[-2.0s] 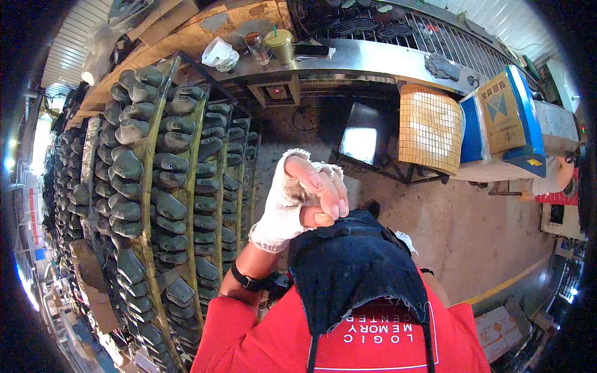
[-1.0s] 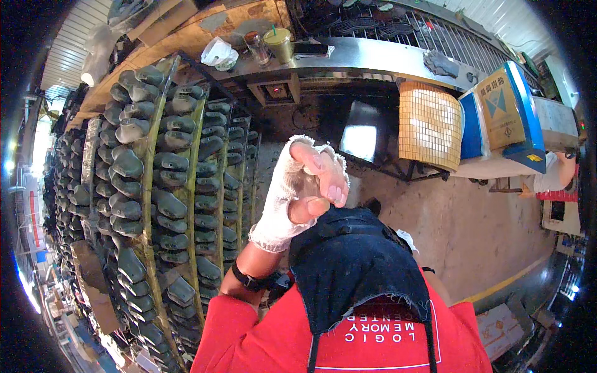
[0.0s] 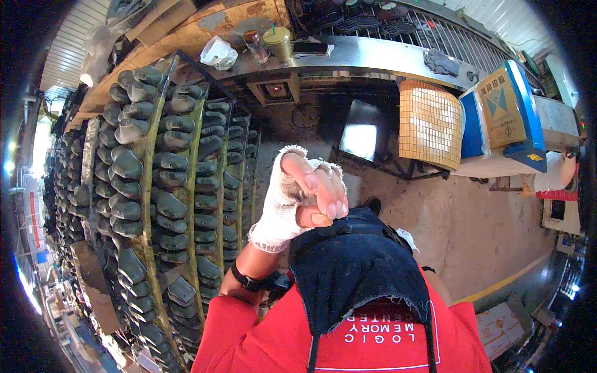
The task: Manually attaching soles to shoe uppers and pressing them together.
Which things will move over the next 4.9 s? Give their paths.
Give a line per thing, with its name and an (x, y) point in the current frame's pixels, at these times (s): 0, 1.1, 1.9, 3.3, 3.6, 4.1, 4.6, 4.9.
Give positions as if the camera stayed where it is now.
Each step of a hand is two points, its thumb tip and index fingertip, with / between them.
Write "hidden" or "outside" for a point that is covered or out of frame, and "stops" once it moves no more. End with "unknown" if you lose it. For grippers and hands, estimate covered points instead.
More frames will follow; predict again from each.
left hand: (324, 232)/(307, 185) (294, 196)/(286, 136) (340, 162)/(321, 148) (339, 176)/(331, 158) (324, 171)/(331, 155) (337, 173)/(334, 162) (348, 183)/(332, 174) (355, 177)/(351, 168)
right hand: (388, 228)/(388, 231) (393, 228)/(392, 231) (379, 177)/(374, 159) (356, 194)/(358, 170) (363, 179)/(360, 167) (362, 181)/(361, 169) (363, 182)/(365, 173) (382, 176)/(386, 169)

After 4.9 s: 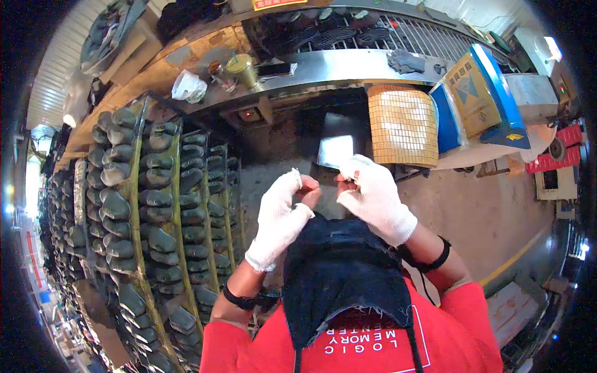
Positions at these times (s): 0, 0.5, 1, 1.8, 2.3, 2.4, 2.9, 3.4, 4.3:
left hand: (317, 195)/(312, 188) (310, 245)/(303, 247) (302, 218)/(300, 227) (374, 220)/(380, 217) (419, 144)/(421, 144) (420, 154)/(421, 155) (400, 195)/(398, 197) (391, 167)/(386, 167) (348, 189)/(349, 191)
right hand: (344, 190)/(346, 183) (386, 230)/(389, 233) (392, 191)/(398, 198) (419, 103)/(421, 108) (402, 85)/(406, 86) (399, 87)/(403, 84) (365, 82)/(365, 83) (369, 91)/(369, 86) (325, 81)/(319, 81)

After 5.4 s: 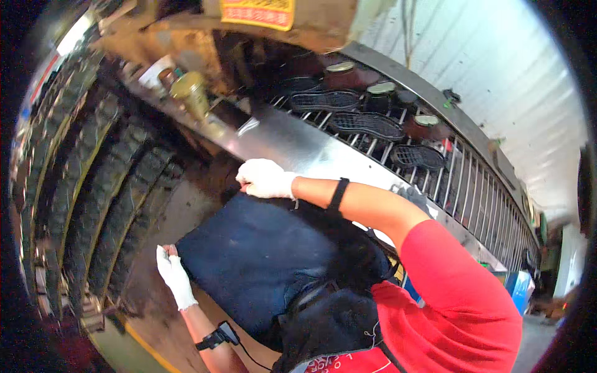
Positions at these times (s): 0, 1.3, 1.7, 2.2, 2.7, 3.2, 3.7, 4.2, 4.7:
black rubber sole: (417, 157) (255, 235) (257, 234) (255, 214) (266, 233) (266, 233) (267, 235) (231, 225) (205, 199)
brown leather boot upper: (425, 130) (425, 130) (423, 133) (429, 145) (337, 183) (259, 247) (293, 195) (292, 202) (261, 229)
left hand: (170, 248)/(171, 250) (248, 239)/(257, 234) (244, 242)/(240, 241) (229, 220)/(255, 203) (232, 213)/(230, 193) (204, 242)/(215, 193) (246, 201)/(236, 187) (179, 197)/(204, 170) (181, 195)/(211, 167)
right hand: (243, 187)/(242, 180) (431, 125)/(427, 136) (430, 128)/(428, 136) (450, 137)/(443, 137) (375, 174)/(344, 161) (290, 222)/(275, 233) (315, 175)/(308, 181) (314, 161)/(284, 201) (276, 198)/(266, 223)

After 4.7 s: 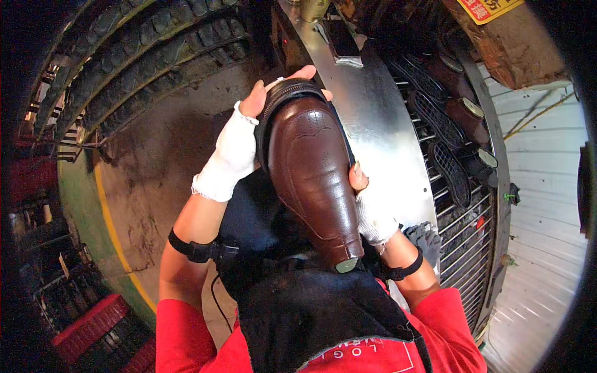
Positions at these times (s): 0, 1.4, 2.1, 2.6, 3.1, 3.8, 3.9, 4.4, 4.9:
black rubber sole: (280, 98) (298, 138) (263, 81) (317, 157) (314, 189) (299, 180) (301, 178) (304, 189) (303, 168)
brown leather boot upper: (314, 177) (289, 207) (324, 138) (367, 193) (338, 156) (303, 115) (303, 113) (298, 133) (296, 118)
left hand: (256, 72)/(309, 69) (239, 188)/(260, 134) (326, 109)/(280, 64) (335, 218)/(298, 146) (280, 208)/(313, 197) (290, 144)/(286, 114) (297, 150)/(293, 116) (298, 194)/(291, 157) (301, 148)/(288, 118)
right hand: (355, 159)/(314, 169) (348, 197)/(338, 165) (354, 239)/(351, 151) (400, 209)/(385, 181) (344, 150)/(330, 127) (312, 133)/(314, 125) (317, 138)/(318, 125) (317, 197)/(326, 164) (311, 148)/(311, 116)

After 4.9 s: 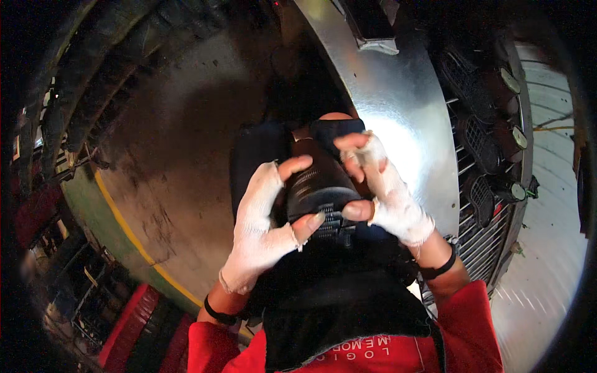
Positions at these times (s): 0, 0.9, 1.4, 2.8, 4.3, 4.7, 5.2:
black rubber sole: (326, 207) (496, 204) hidden hidden (473, 289) stops
brown leather boot upper: (315, 160) (511, 227) hidden hidden (483, 297) stops
black rubber sole: (479, 198) (479, 198) (479, 198) (335, 187) (304, 191) (271, 148) (280, 119)
black leather boot upper: (509, 189) (509, 189) (509, 189) (501, 205) (419, 193) (363, 186) (337, 211)
left hand: (327, 220)/(305, 161) (346, 240)/(362, 206) (303, 200)/(305, 179) (317, 191)/(313, 163) (318, 158)/(336, 115) (204, 113)/(308, 66) (232, 188)/(350, 122)
right hand: (339, 216)/(336, 154) (518, 237)/(509, 239) (477, 237)/(497, 224) (511, 214)/(506, 204) (463, 222)/(431, 205) (423, 213)/(376, 201) (390, 219)/(344, 212)

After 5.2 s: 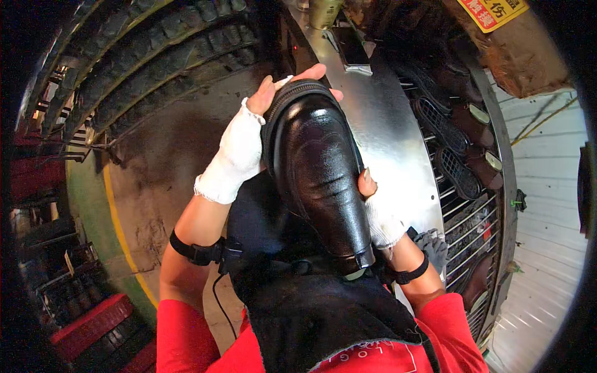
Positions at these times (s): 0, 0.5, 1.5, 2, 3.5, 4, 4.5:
black rubber sole: (285, 96) (273, 100) (326, 116) (280, 77) (315, 187) (305, 190) (309, 209)
black leather boot upper: (320, 182) (294, 184) (350, 206) (346, 150) hidden hidden (304, 123)
left hand: (264, 69)/(320, 70) (269, 204)/(264, 86) (338, 208)/(333, 116) (353, 131)/(302, 61) (291, 211)/(314, 186) (302, 159)/(298, 116) (303, 181)/(293, 147)
right hand: (358, 160)/(325, 174) (330, 178)/(315, 195) (397, 170)/(414, 74) (364, 245)/(383, 144) (345, 158)/(338, 125) (331, 149)/(325, 132) (322, 177)/(327, 153)

